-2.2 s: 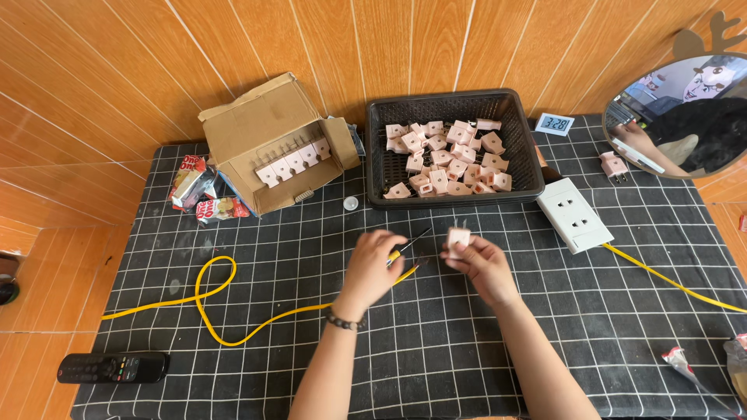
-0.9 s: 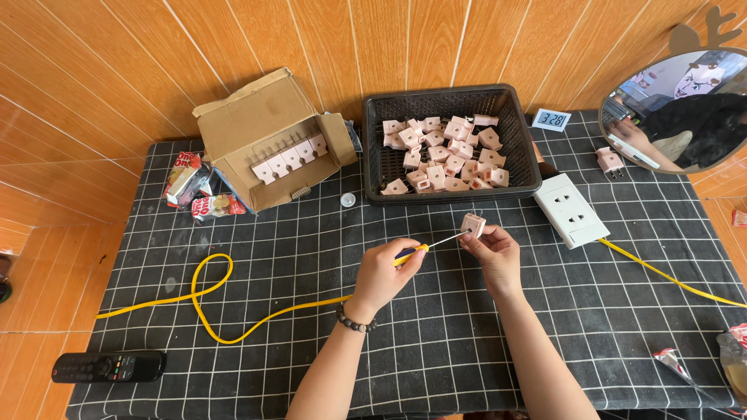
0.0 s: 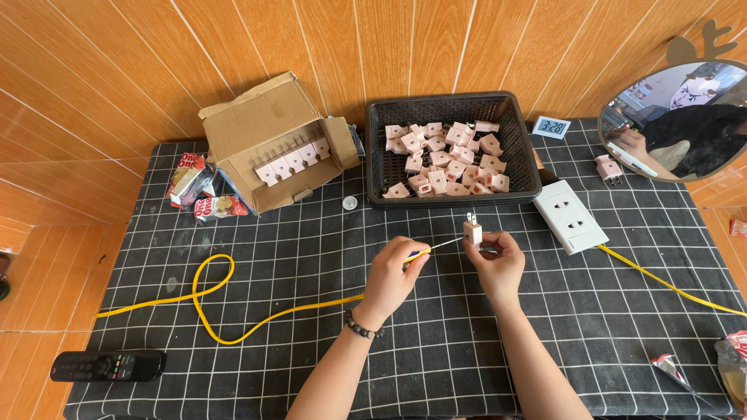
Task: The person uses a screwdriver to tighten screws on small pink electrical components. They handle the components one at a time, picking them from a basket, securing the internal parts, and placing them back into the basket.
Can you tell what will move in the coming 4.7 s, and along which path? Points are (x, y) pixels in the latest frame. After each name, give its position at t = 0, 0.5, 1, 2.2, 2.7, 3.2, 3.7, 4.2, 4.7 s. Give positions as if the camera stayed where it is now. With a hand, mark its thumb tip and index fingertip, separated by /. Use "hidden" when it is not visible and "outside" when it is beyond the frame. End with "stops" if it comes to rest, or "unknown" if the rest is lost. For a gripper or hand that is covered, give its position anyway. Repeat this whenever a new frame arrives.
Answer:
left hand: (426, 254)/(427, 246) (423, 249)/(425, 246) (418, 249)/(415, 241) (430, 257)/(428, 250) (431, 256)/(430, 247) (416, 246)/(417, 264) (424, 250)/(423, 231) (420, 254)/(426, 241) (422, 253)/(425, 235)

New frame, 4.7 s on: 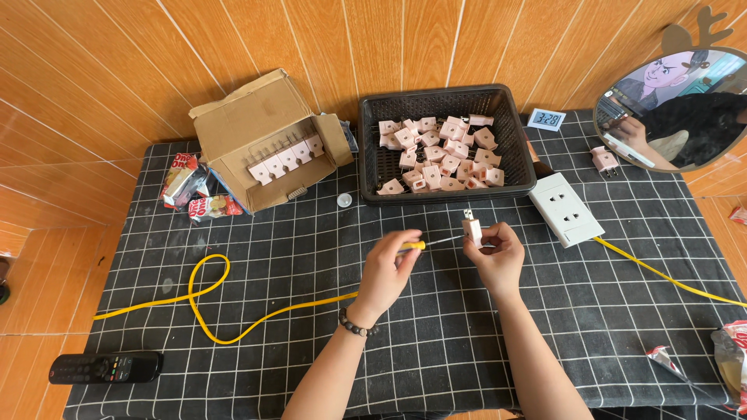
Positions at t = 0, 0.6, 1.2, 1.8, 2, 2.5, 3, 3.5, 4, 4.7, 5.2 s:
left hand: (418, 250)/(420, 231) (414, 245)/(414, 229) (411, 246)/(411, 226) (412, 245)/(409, 224) (416, 248)/(418, 226) (413, 249)/(417, 235) (421, 255)/(421, 248) (420, 250)/(422, 247) (425, 253)/(429, 255) (424, 255)/(435, 246) (412, 246)/(416, 232)
right hand: (465, 240)/(480, 237) (465, 239)/(480, 236) (464, 240)/(479, 235) (463, 242)/(477, 236) (465, 240)/(480, 235) (462, 240)/(475, 236) (475, 227)/(477, 223) (470, 230)/(473, 224) (465, 233)/(478, 226) stops

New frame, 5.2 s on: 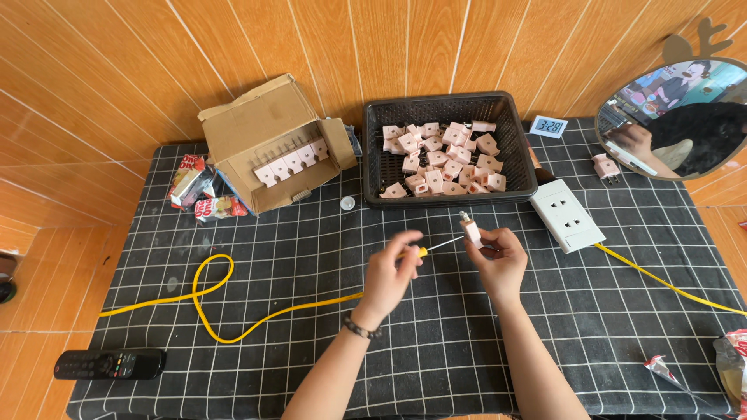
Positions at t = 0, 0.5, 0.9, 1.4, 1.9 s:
pink two-pin plug: (470, 231) (477, 230) (483, 226) (432, 257) hidden
left hand: (414, 249)/(419, 235) (416, 246)/(431, 252) (435, 262)/(440, 252) (432, 264)/(429, 239) (284, 170)/(286, 171)
right hand: (464, 242)/(479, 233) (470, 239)/(485, 231) (476, 235)/(491, 229) (431, 266)/(435, 250) (434, 258)/(435, 245)

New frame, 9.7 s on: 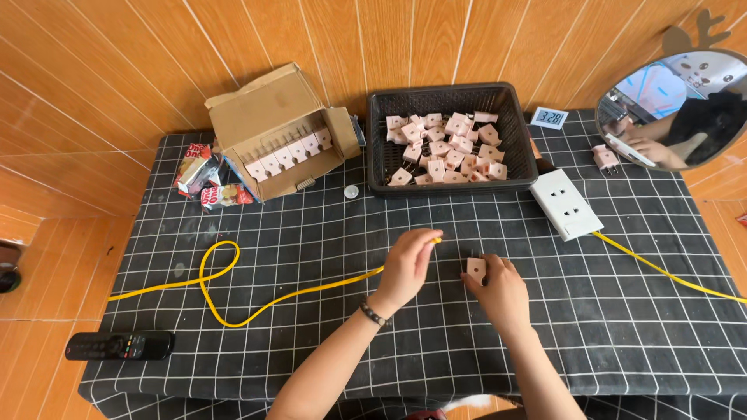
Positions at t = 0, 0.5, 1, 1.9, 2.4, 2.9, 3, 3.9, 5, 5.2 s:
yellow and blue screwdriver: (435, 240) (418, 233) (420, 239) (424, 240) (424, 239) (425, 238) (422, 240) (415, 240) (423, 242) (424, 241)
pink two-pin plug: (476, 270) (467, 224) (476, 217) (473, 218) (469, 218) (470, 223) (468, 226) (465, 225) (472, 223) (471, 223)
left hand: (430, 244)/(442, 233) (417, 245)/(410, 229) (416, 249)/(416, 236) (422, 247)/(424, 237) (422, 248)/(425, 239) (414, 248)/(425, 239) (414, 246)/(422, 240) (407, 241)/(411, 235) (417, 248)/(422, 238) (419, 248)/(422, 239)
right hand: (462, 276)/(482, 260) (474, 230)/(458, 209) (481, 226)/(467, 203) (485, 220)/(476, 196) (482, 222)/(474, 199) (472, 228)/(471, 209) (469, 233)/(471, 212) (464, 238)/(467, 213) (486, 224)/(471, 202) (485, 225)/(470, 203)

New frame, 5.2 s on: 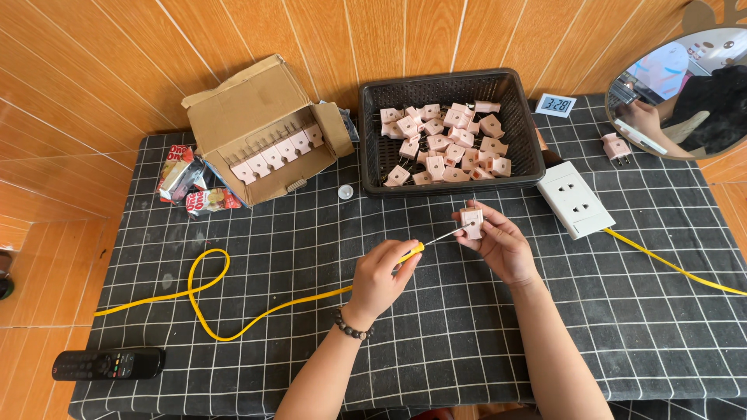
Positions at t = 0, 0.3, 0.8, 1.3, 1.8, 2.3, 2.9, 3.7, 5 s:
left hand: (416, 254)/(419, 244) (412, 251)/(418, 245) (410, 251)/(420, 243) (400, 249)/(407, 242) (410, 251)/(410, 238) (416, 254)/(421, 245) (415, 254)/(420, 243) (417, 256)/(417, 236) (408, 249)/(412, 242)
right hand: (486, 224)/(469, 200) (481, 226)/(467, 203) (476, 229)/(469, 207) (473, 235)/(472, 212) (493, 219)/(477, 199) (491, 222)/(474, 199) (478, 228)/(468, 205) (466, 237)/(467, 214) (462, 239)/(465, 215)

